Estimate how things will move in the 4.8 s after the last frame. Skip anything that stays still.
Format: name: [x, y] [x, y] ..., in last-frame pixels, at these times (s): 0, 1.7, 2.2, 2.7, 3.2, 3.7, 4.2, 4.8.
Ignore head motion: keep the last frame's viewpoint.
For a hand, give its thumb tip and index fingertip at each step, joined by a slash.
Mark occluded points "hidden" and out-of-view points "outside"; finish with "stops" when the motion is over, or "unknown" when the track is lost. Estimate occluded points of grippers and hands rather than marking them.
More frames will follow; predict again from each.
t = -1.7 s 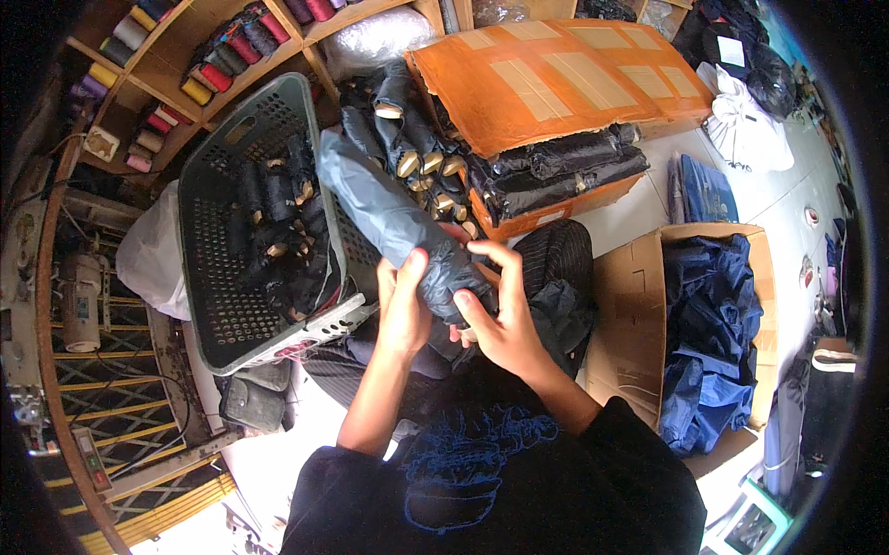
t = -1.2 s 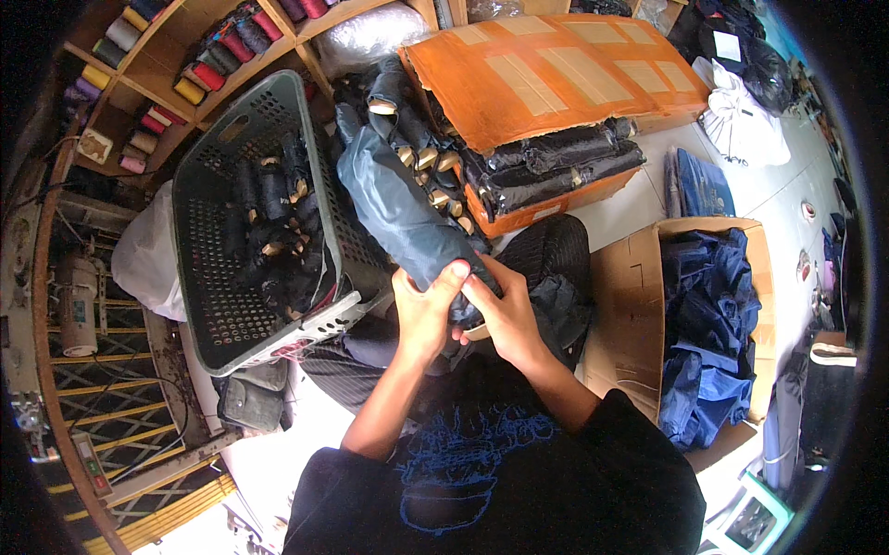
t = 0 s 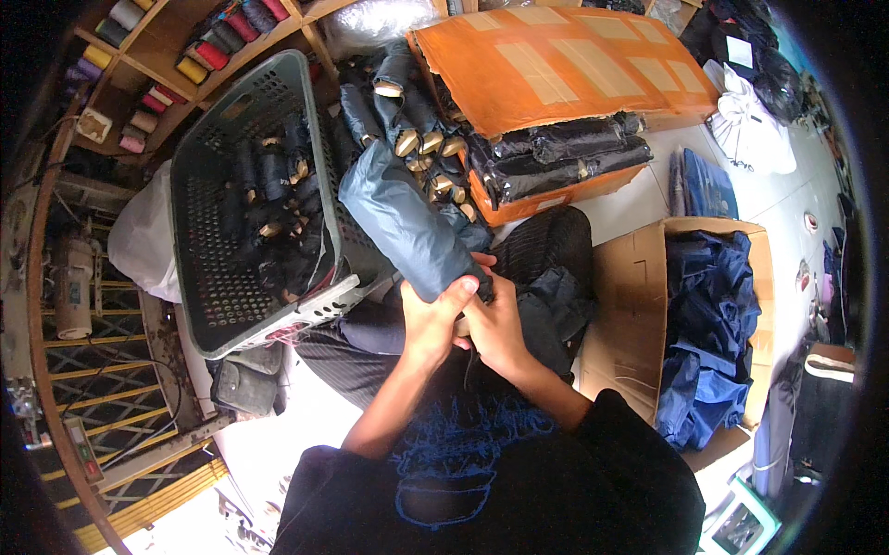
folded umbrella in blue-grey sleeve: [420, 236] [473, 273] [484, 272] [480, 264] [476, 268] [479, 264] [488, 252] [484, 253]
left hand: [475, 281]/[476, 259] [457, 304]/[452, 294] [454, 311]/[457, 292] [442, 296]/[442, 287] [444, 306]/[442, 293] [437, 295]/[434, 289] [481, 330]/[477, 284] [460, 310]/[463, 296]
right hand: [447, 281]/[449, 253] [489, 256]/[469, 261] [487, 257]/[481, 252] [477, 242]/[482, 243] [477, 243]/[481, 245] [479, 235]/[483, 234] [482, 237]/[480, 234] [484, 243]/[486, 238]

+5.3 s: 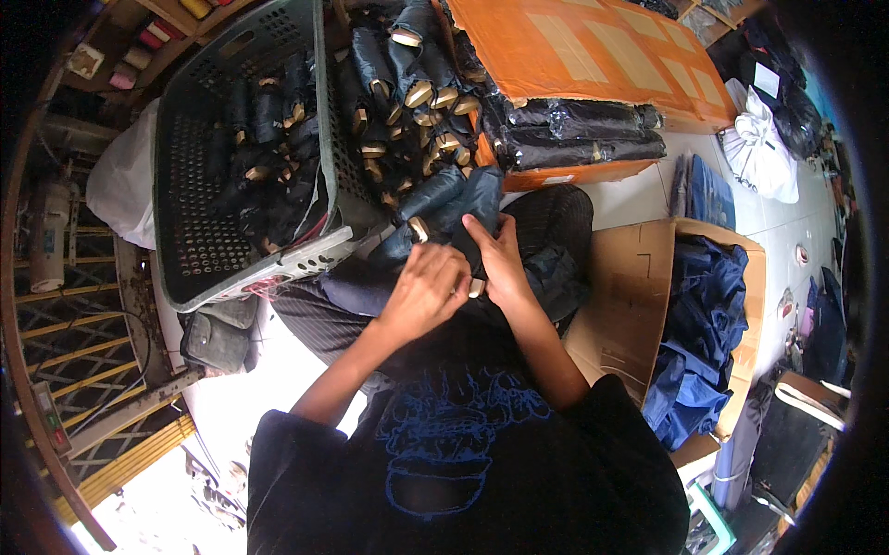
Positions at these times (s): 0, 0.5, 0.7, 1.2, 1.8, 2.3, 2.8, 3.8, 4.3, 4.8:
folded umbrella in blue-grey sleeve: [479, 222] [475, 220] [454, 218] [454, 229] stops
blue-grey umbrella sleeve: hidden hidden hidden [515, 284] [416, 248] [409, 240] [441, 240] [462, 246] [462, 244] [454, 228]
dark folded umbrella with gold handle: hidden hidden hidden hidden hidden hidden [242, 179] [530, 266] [516, 289] [508, 294]
left hand: [462, 280]/[461, 270] [457, 299]/[449, 288] [442, 263]/[430, 231] [473, 307]/[482, 278] [412, 283]/[386, 258] [410, 275]/[403, 265] [252, 200]/[243, 171] [442, 245]/[440, 213] [438, 266]/[453, 250] [459, 280]/[463, 268]
right hand: [467, 217]/[483, 212] [466, 213]/[478, 211] [455, 222]/[457, 221] [528, 285]/[534, 270] [438, 266]/[444, 270] [440, 263]/[441, 222] [464, 217]/[466, 213] [554, 236]/[513, 251] [530, 288]/[498, 261] [498, 294]/[493, 265]

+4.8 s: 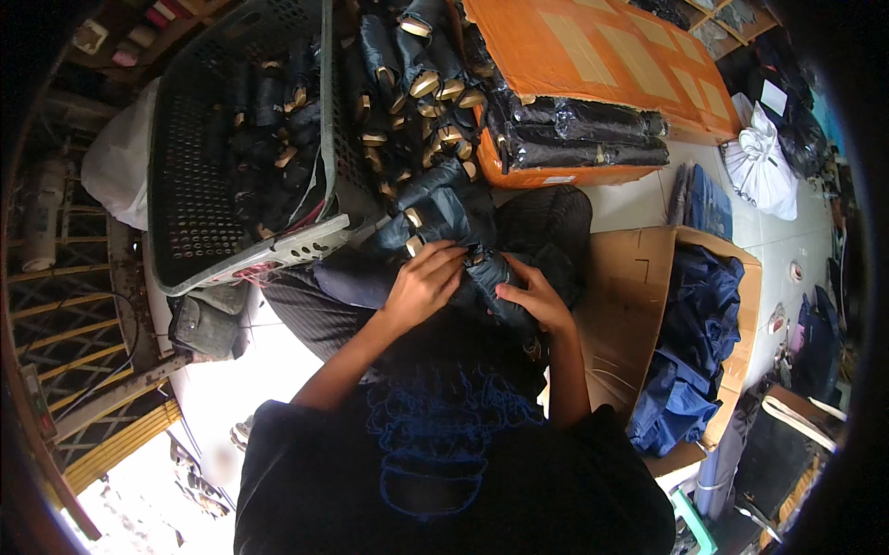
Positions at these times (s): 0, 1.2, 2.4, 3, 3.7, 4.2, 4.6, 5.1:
blue-grey umbrella sleeve: [451, 222] [448, 232] [417, 235] [436, 210] [440, 219] [420, 221] [404, 200] [417, 197]
dark folded umbrella with gold handle: [503, 291] [499, 289] [484, 279] [472, 290] [457, 300] [450, 296] [448, 273] [452, 262]
left hand: [455, 275]/[459, 263] [457, 267]/[455, 264] [455, 266]/[425, 245] [465, 271]/[459, 251] [449, 275]/[453, 257] [441, 267]/[440, 262] [443, 249]/[441, 222] [459, 252]/[462, 239]
right hand: [493, 291]/[489, 261] [487, 294]/[502, 258] [460, 297]/[502, 236] [452, 300]/[494, 245] [464, 300]/[481, 277] [442, 318]/[463, 275] [447, 309]/[465, 267] [454, 306]/[475, 257]

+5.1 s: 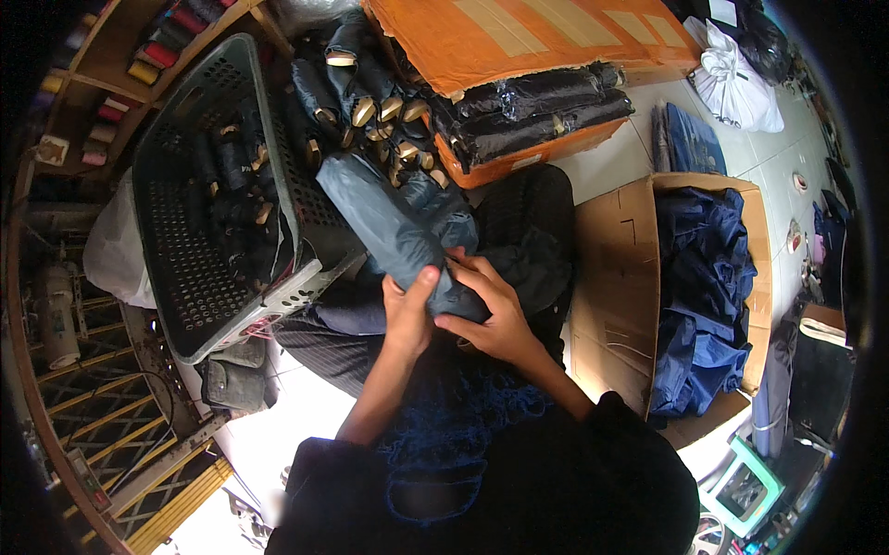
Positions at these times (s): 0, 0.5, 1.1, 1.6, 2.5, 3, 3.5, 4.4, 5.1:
blue-grey umbrella sleeve: [382, 222] [380, 222] [424, 206] [424, 199] [430, 221] [430, 222] [441, 230] hidden hidden
dark folded umbrella with gold handle: [433, 275] [409, 255] [398, 234] [372, 230] [398, 238] [391, 238] [406, 248] stops
blue-grey umbrella sleeve: hidden hidden hidden hidden hidden hidden [470, 237] [459, 250] [428, 251]
left hand: [430, 266]/[435, 251] [434, 267]/[444, 246] [456, 250]/[450, 233] [447, 247]/[445, 228] [444, 243]/[438, 234] [438, 275]/[421, 257] [457, 285]/[453, 276] [436, 290]/[439, 278] [456, 285]/[436, 287]
right hand: [442, 318]/[450, 265] [448, 304]/[456, 260] [466, 287]/[457, 277] [464, 272]/[455, 264] [460, 276]/[462, 248] [466, 215]/[461, 192] [505, 292]/[499, 264] [538, 293]/[531, 275] [449, 299]/[456, 255]

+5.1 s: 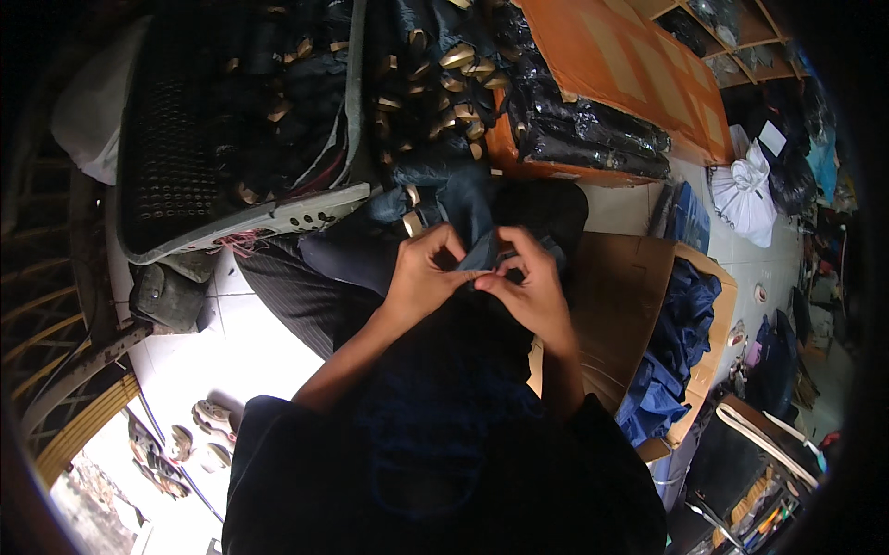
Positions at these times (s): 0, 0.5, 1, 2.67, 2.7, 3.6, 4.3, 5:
blue-grey umbrella sleeve: [472, 222] [444, 225] [461, 234] [511, 259] [513, 260] [475, 230] [472, 231] [463, 219]
dark folded umbrella with gold handle: hidden hidden hidden [562, 290] [560, 294] [504, 314] [492, 308] [479, 286]
left hand: [477, 265]/[457, 259] [446, 246]/[431, 247] [399, 205]/[392, 192] [508, 270]/[505, 234] [509, 273]/[506, 235] [475, 266]/[486, 253] [455, 270]/[465, 258] [450, 270]/[456, 261]
right hand: [474, 277]/[494, 236] [453, 267]/[457, 220] [491, 238]/[496, 224] [585, 267]/[563, 259] [581, 269]/[560, 260] [497, 307]/[489, 283] [489, 295]/[487, 266] [468, 293]/[493, 258]

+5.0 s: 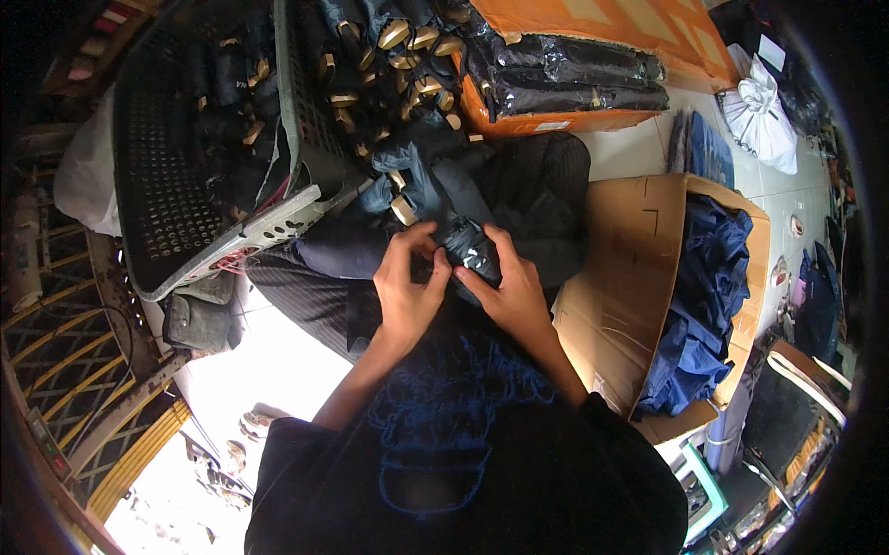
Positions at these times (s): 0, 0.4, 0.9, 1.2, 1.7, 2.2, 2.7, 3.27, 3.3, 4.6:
blue-grey umbrella sleeve: [438, 194] [426, 188] [426, 175] [418, 170] [417, 156] [425, 162] [437, 152] [434, 149] [434, 152] [433, 180]
dark folded umbrella with gold handle: [474, 261] [481, 257] [474, 252] [474, 248] [470, 265] [472, 269] [476, 264] [479, 256] [479, 256] [460, 249]
left hand: [437, 249]/[438, 239] [460, 256]/[459, 253] [449, 244]/[444, 243] [451, 236]/[444, 230] [437, 220]/[438, 199] [441, 230]/[449, 212] [428, 230]/[427, 213] [434, 230]/[436, 207] [434, 230]/[435, 206] [414, 211]/[396, 181]
right hand: [462, 270]/[484, 228] [462, 269]/[483, 221] [456, 261]/[475, 217] [452, 256]/[475, 208] [451, 253]/[469, 202] [456, 246]/[472, 204] [465, 236]/[477, 201] [464, 235]/[479, 199] [464, 235]/[478, 199] [441, 253]/[461, 205]

